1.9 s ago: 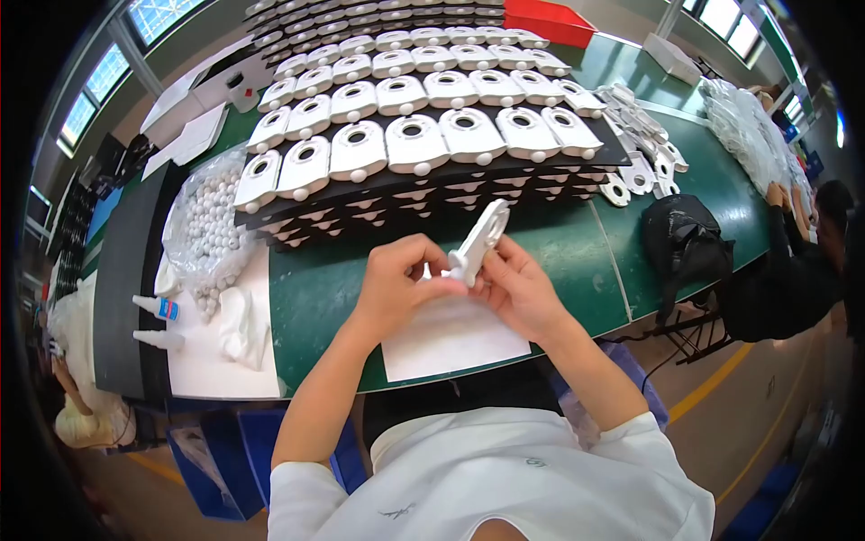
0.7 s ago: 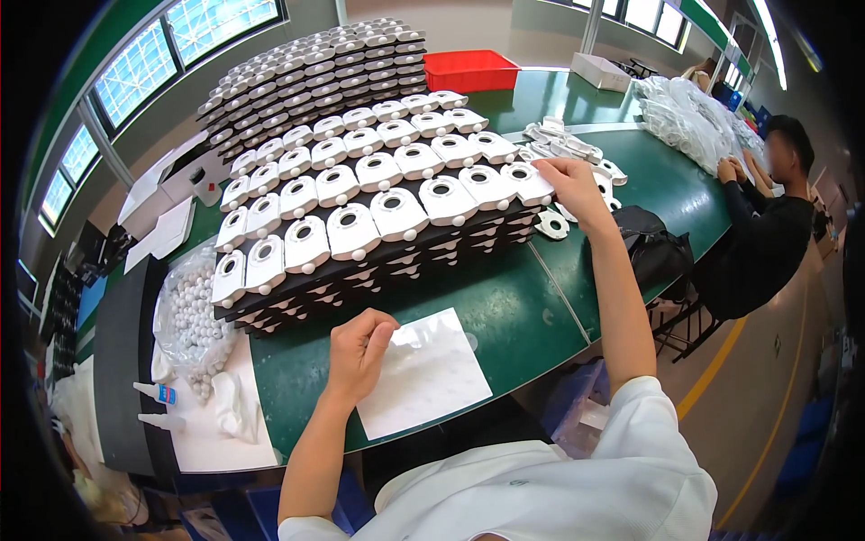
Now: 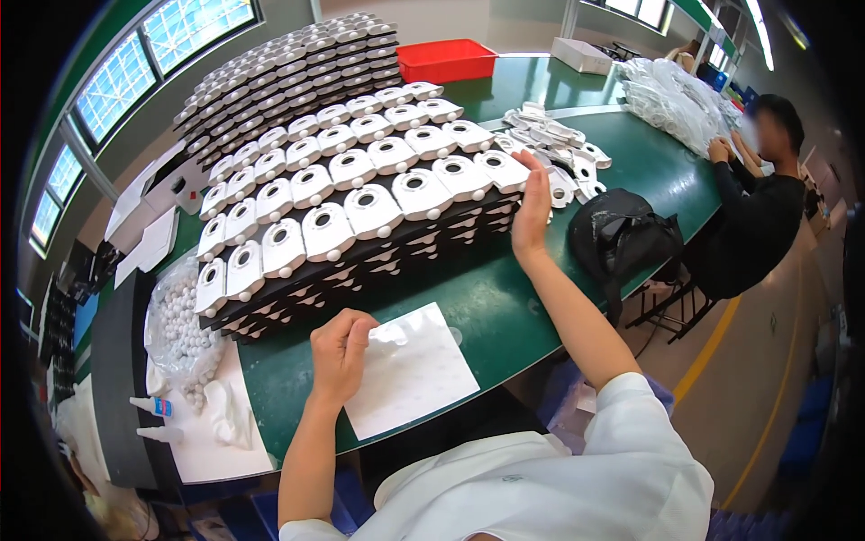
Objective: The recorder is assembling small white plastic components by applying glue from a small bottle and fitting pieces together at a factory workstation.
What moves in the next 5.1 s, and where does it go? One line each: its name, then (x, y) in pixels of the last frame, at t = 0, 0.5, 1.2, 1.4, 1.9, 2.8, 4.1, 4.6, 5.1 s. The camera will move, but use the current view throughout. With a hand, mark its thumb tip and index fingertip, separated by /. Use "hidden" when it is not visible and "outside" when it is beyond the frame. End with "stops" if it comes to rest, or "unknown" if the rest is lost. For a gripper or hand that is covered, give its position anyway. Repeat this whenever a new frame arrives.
black foam sheet: (120, 379) (120, 379) (120, 379) (120, 379) (120, 379) (120, 379) (120, 379) (112, 396) (62, 380)
left hand: (362, 318)/(371, 328) (278, 313)/(300, 323) (165, 331)/(162, 337) (171, 324)/(166, 330) (164, 316)/(162, 320) unknown
right hand: (542, 171)/(520, 154) (544, 171)/(518, 152) (556, 169)/(525, 156) (554, 168)/(523, 157) (555, 167)/(525, 157) (566, 168)/(537, 160) (564, 161)/(549, 147) (568, 163)/(553, 149) (566, 165)/(547, 154)

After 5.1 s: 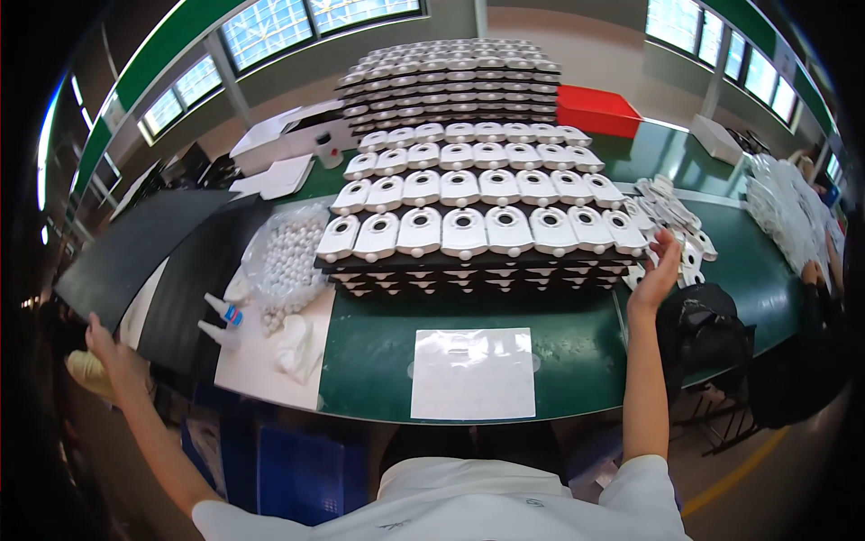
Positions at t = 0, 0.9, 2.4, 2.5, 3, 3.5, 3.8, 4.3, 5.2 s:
black foam sheet: (135, 250) (477, 183) (479, 190) stops
handful of small white balls: hidden hidden hidden hidden hidden hidden hidden (227, 251) (414, 314)
white plastic plate with round hole: hidden hidden hidden hidden hidden (627, 285) (630, 283) (655, 265) (496, 315)
left hand: (109, 321)/(102, 313) (287, 202)/(308, 206) (256, 235)/(279, 212) (247, 229)/(259, 212) (297, 253)/(289, 230) (290, 244)/(279, 242) (256, 219)/(257, 227) (223, 232)/(227, 228) (424, 282)/(438, 283)
right hand: (675, 245)/(662, 230) (672, 245)/(662, 219) (670, 240)/(663, 218) (667, 240)/(669, 227) (621, 268)/(632, 259) (628, 267)/(644, 258) (629, 273)/(646, 260) (648, 268)/(667, 249) (501, 330)/(500, 312)

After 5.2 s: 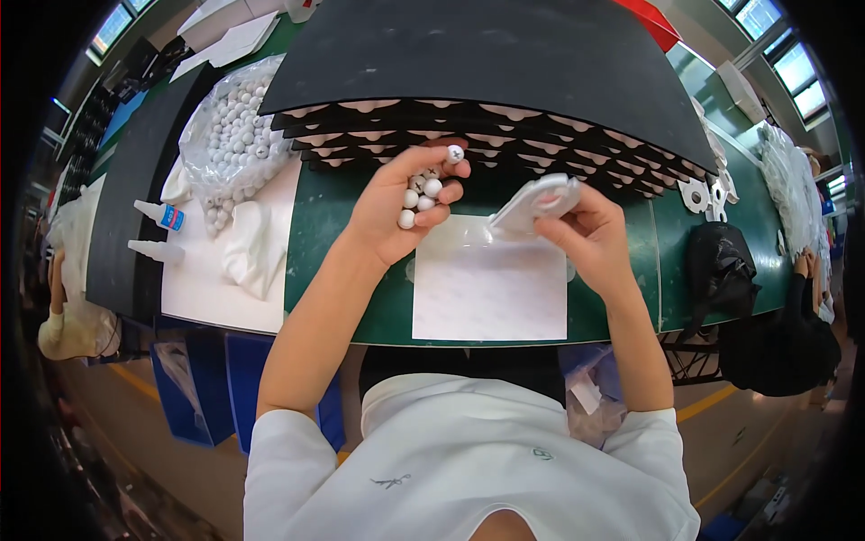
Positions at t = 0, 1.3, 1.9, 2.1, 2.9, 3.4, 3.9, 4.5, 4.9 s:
handful of small white balls: (423, 193) (429, 209) (433, 215) (444, 213) (453, 209) (462, 208) (451, 203) (401, 204) (406, 200)
white plastic plate with round hole: (535, 206) (502, 231) (541, 215) (558, 213) (571, 216) (562, 210) (556, 195) (401, 32) (378, 28)
left hand: (443, 149)/(460, 152) (455, 161)/(468, 148) (469, 172)/(480, 162) (483, 191)/(485, 183) (495, 208)/(501, 187) (504, 223)/(499, 208) (504, 240)/(463, 218) (400, 146)/(405, 173) (409, 152)/(417, 153)
right hand: (541, 227)/(541, 203) (516, 238)/(517, 227) (537, 221)/(534, 211) (555, 218)/(554, 208) (563, 223)/(572, 211) (560, 215)/(560, 200) (556, 213)/(561, 176) outside/(433, 8) outside

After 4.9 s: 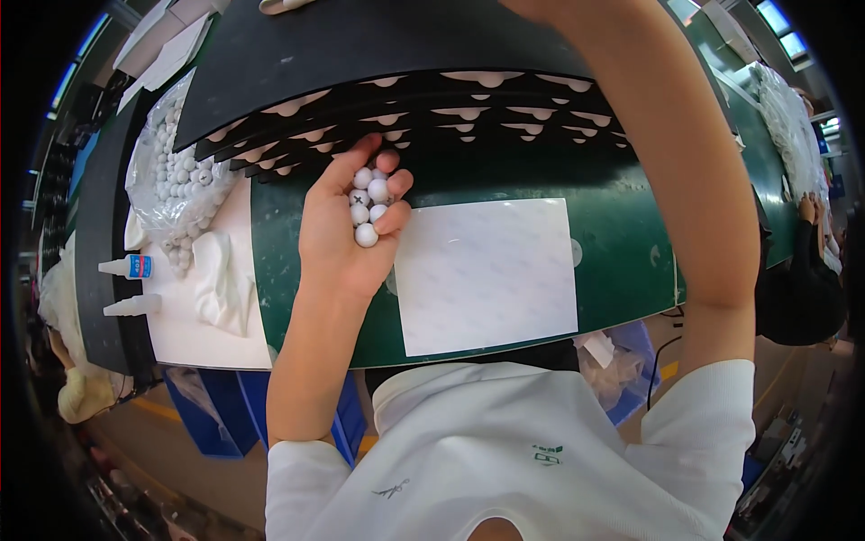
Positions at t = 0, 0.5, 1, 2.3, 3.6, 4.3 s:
handful of small white balls: (368, 204) (297, 237) (149, 384) hidden (318, 182) (363, 175)
small glue bottle: (141, 306) (141, 306) (141, 306) (497, 229) (525, 235) (544, 212)
small white bottle cap: (112, 310) (112, 310) (112, 310) (442, 196) (357, 120) (414, 141)
left hand: (361, 146)/(371, 145) (232, 169)/(276, 162) (106, 371)/(101, 353) (443, 222)/(466, 182) (362, 119)/(367, 91) (427, 139)/(427, 116)
right hand: outside (595, 161)/(591, 148) (580, 174)/(575, 166) (546, 165)/(470, 204) (497, 261)/(522, 217) (526, 221)/(538, 195)

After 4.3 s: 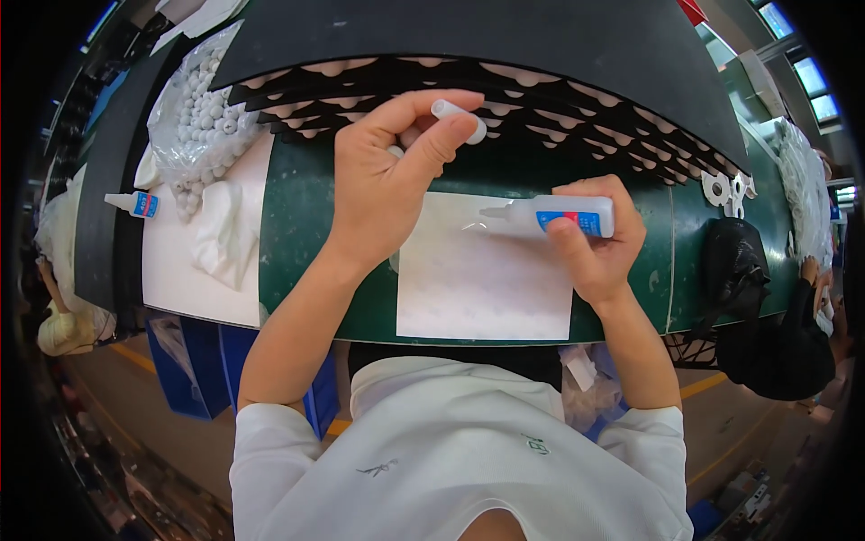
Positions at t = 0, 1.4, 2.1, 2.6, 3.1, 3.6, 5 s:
handful of small white balls: (399, 146) hidden (116, 303) (313, 236) (446, 190) (440, 206) (432, 197)
small glue bottle: (565, 216) (134, 242) (129, 251) stops
small white bottle cap: (459, 120) (100, 242) (102, 250) stops
white plastic plate with round hole: hidden hidden (736, 192) (715, 185) (765, 207) (616, 215) (593, 213)
left hand: (468, 124)/(471, 104) (117, 233)/(123, 238) (88, 284)/(97, 265) (326, 167)/(342, 179) (483, 114)/(505, 144) (485, 149)/(504, 141) (474, 135)/(492, 133)
right hand: (545, 222)/(560, 201) (554, 199)/(534, 207) (622, 248)/(615, 239) (718, 186)/(729, 174) (773, 221)/(771, 223) (654, 248)/(661, 240) (611, 231)/(610, 213)

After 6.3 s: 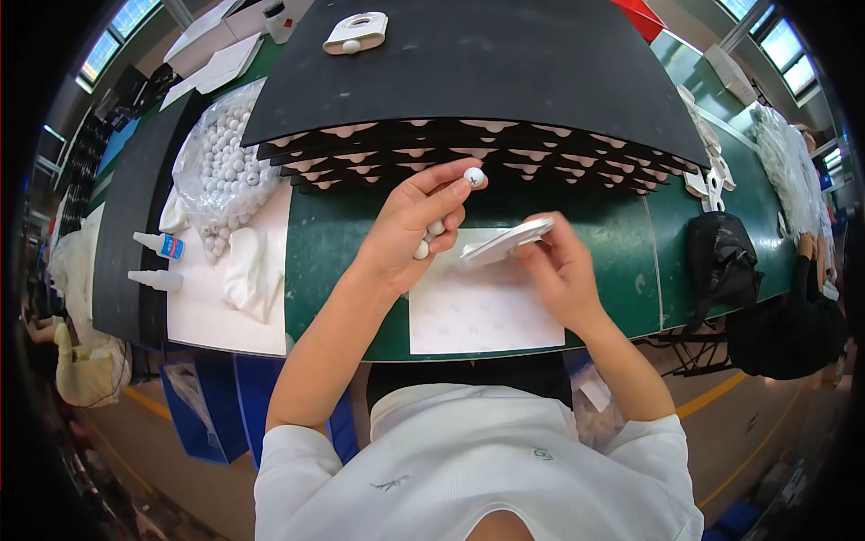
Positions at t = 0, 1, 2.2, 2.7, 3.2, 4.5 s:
handful of small white balls: (431, 233) (461, 224) (428, 231) (438, 231) (443, 232) (431, 229)
white plastic plate with round hole: (507, 242) (549, 207) (385, 23) stops
white plastic plate with round hole: hidden hidden hidden (693, 181) (688, 184) (485, 244)
left hand: (468, 183)/(478, 165) (519, 258)/(487, 234) (446, 209)/(457, 174) (449, 170)/(471, 192) (469, 181)/(481, 175) (460, 179)/(472, 160)
right hand: (522, 245)/(520, 231) (555, 221)/(541, 196) outside (690, 170)/(707, 170) (680, 198)/(699, 181) (504, 251)/(501, 240)

